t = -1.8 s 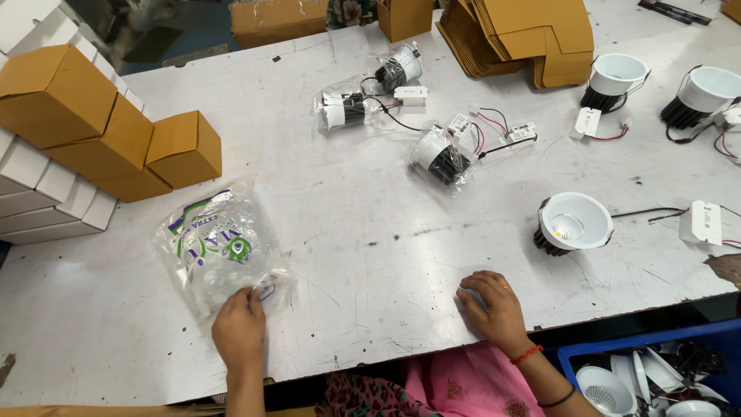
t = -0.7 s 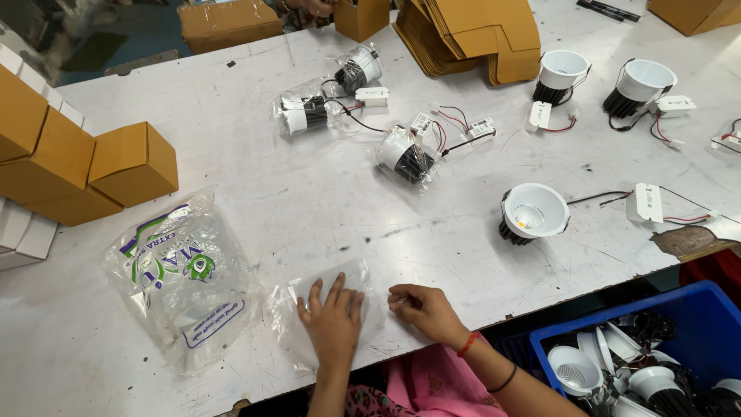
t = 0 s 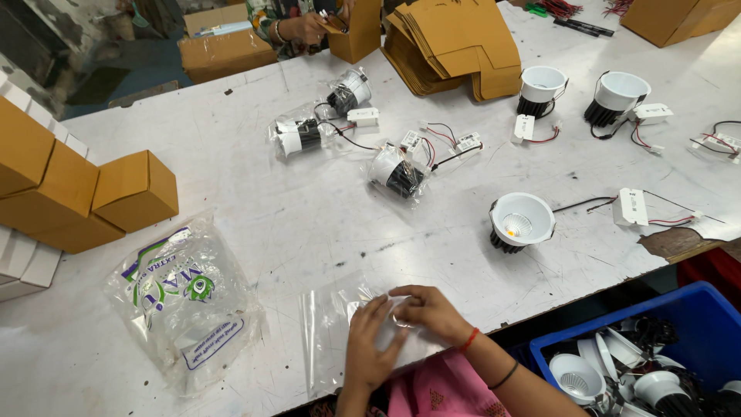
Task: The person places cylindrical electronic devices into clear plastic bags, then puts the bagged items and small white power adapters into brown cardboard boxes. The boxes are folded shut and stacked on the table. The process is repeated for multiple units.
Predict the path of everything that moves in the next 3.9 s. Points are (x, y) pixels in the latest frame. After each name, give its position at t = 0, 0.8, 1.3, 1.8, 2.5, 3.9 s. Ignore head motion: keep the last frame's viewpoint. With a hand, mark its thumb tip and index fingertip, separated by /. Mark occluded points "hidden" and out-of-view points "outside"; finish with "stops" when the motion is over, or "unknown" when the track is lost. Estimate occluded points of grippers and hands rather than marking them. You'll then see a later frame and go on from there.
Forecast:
printed plastic packet of bags: (185, 303) (185, 303) (173, 283) (184, 286) stops
clear plastic bag: (365, 330) (405, 293) (406, 289) (390, 318) (374, 320) (368, 321)
spare clear plastic bag: (333, 338) (241, 358) (186, 303) hidden hidden hidden
left hand: (401, 328)/(390, 305) (209, 366)/(213, 352) (201, 308)/(185, 302) (394, 313)/(381, 289) (410, 302)/(400, 282) (371, 310)/(364, 297)
right hand: (399, 310)/(390, 293) (447, 287)/(441, 270) (444, 283)/(439, 275) (423, 299)/(418, 294) (418, 303)/(421, 309) (412, 321)/(416, 311)

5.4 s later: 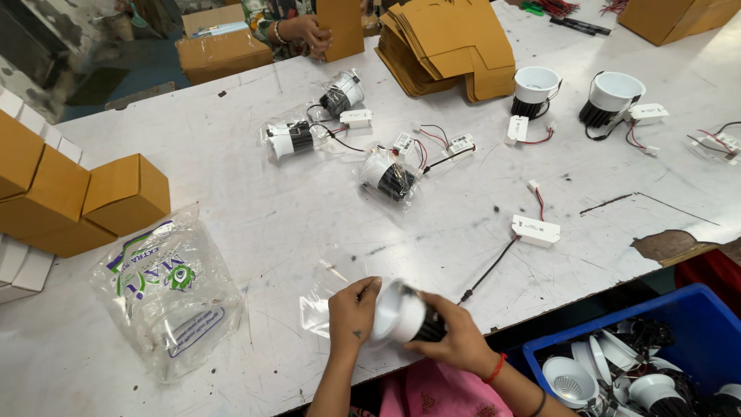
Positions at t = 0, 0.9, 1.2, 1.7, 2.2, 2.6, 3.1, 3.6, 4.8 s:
clear plastic bag: (339, 297) (331, 307) (340, 306) (343, 301) (358, 305) (354, 304) (367, 303) (327, 257) (291, 153)
white and black downlight with wired adapter: (408, 315) (375, 308) (370, 308) (374, 304) (365, 307) (357, 305) (367, 305) (327, 256) (291, 153)
left hand: (379, 280)/(377, 280) (358, 320)/(356, 311) (362, 316)/(359, 312) (384, 314)/(382, 306) (417, 324)/(415, 319) (416, 340)/(415, 336) (409, 344)/(392, 325) (381, 280)/(358, 260) (372, 335)/(367, 313)
right hand: (409, 348)/(417, 291) (378, 336)/(382, 285) (372, 328)/(381, 293) (382, 320)/(386, 281) (381, 309)/(393, 291) (366, 299)/(380, 287) (389, 323)/(395, 288) (420, 296)/(423, 274) (385, 137)/(357, 165)

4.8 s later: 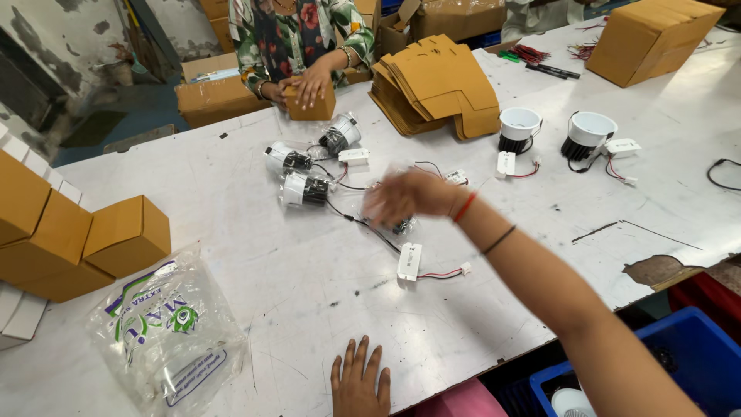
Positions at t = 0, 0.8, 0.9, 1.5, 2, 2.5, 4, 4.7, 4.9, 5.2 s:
clear plastic bag: hidden hidden hidden hidden hidden (224, 377) (368, 358) (368, 342) (362, 349) (356, 354)
left hand: (384, 370)/(378, 347) (379, 369)/(374, 348) (340, 354)/(331, 335) (228, 351)/(225, 350) (225, 352)/(221, 353) (246, 398)/(235, 386) (410, 377)/(404, 367) (333, 339)/(332, 335) (319, 350)/(301, 346) (388, 340)/(378, 317)
right hand: (394, 173)/(368, 199) (518, 230)/(520, 230) (519, 235)/(520, 235) (513, 237)/(516, 238) (514, 235)/(518, 237) (496, 263)/(497, 261) (398, 349)/(388, 343) (410, 349)/(409, 343) (408, 338)/(404, 338) (402, 326)/(397, 326)

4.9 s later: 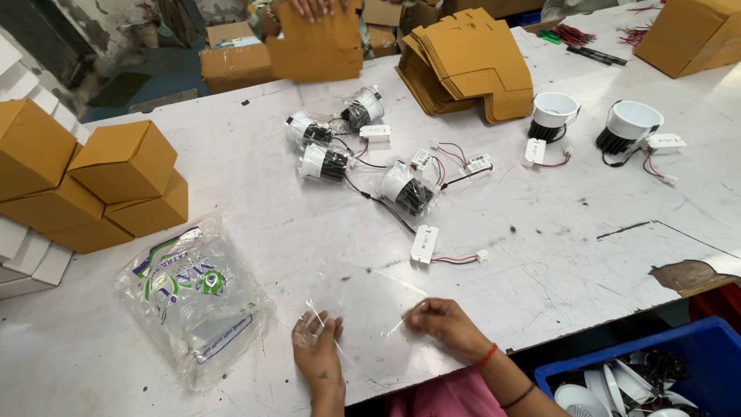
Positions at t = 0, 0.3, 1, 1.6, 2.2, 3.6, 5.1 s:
clear plastic bag: (368, 324) (362, 329) (355, 326) (355, 325) (351, 330) (354, 334) (353, 327)
left hand: (327, 321)/(309, 315) (396, 318)/(387, 295) (387, 306)/(385, 297) (390, 315)/(390, 316) (388, 312)/(384, 316) (375, 310)/(378, 312) (382, 313)/(384, 314)
right hand: (415, 319)/(411, 318) (410, 306)/(404, 306) (398, 319)/(402, 327) (400, 320)/(403, 331) (400, 329)/(396, 330) (404, 292)/(419, 269) (392, 334)/(391, 337)

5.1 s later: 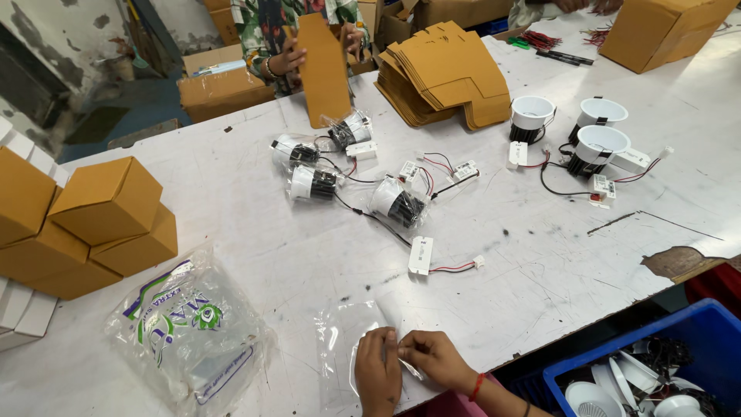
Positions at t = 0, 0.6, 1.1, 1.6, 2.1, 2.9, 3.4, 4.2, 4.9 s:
clear plastic bag: (361, 351) (366, 340) (366, 337) (364, 355) (366, 346) (358, 361) (356, 358) (360, 357) (365, 366)
left hand: (390, 334)/(392, 334) (390, 331)/(390, 332) (389, 333)/(392, 336) (383, 336)/(389, 333) (382, 331)/(384, 325) (379, 337)/(378, 326) (384, 337)/(383, 331) (389, 328)/(377, 320) (386, 343)/(388, 336)
right hand: (402, 354)/(400, 357) (390, 141)/(379, 123) (411, 209)/(404, 200) (329, 296)/(337, 297) (410, 336)/(410, 302) (409, 340)/(417, 315) (400, 342)/(395, 340) (399, 347)/(396, 348) (396, 341)/(418, 358)

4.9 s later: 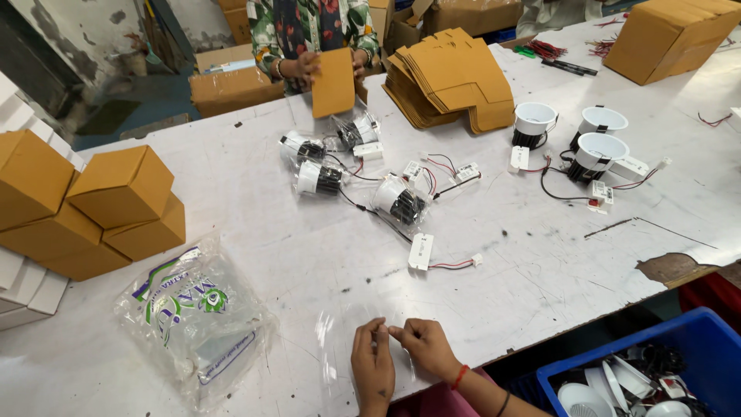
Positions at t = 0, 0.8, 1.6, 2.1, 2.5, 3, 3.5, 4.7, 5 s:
clear plastic bag: (361, 351) (342, 335) (357, 333) (364, 336) (354, 320) (352, 313) (351, 305) (358, 314) (363, 317)
white and black downlight with wired adapter: (595, 158) (595, 158) (595, 158) (595, 158) (595, 158) (613, 163) (491, 274) (456, 305) (437, 319)
left hand: (382, 329)/(384, 323) (368, 304)/(367, 300) (374, 307)/(381, 321) (367, 332)/(359, 318) (356, 320)/(361, 301) (350, 300)/(352, 282) (378, 304)/(377, 283) (376, 307)/(383, 293) (387, 314)/(392, 294)
right hand: (391, 329)/(412, 346) (383, 313)/(380, 319) (389, 328)/(394, 332) (397, 328)/(399, 323) (562, 160)/(626, 158) (596, 166)/(627, 159) (512, 281)/(488, 254) (461, 312)/(464, 286) (448, 335)/(453, 299)

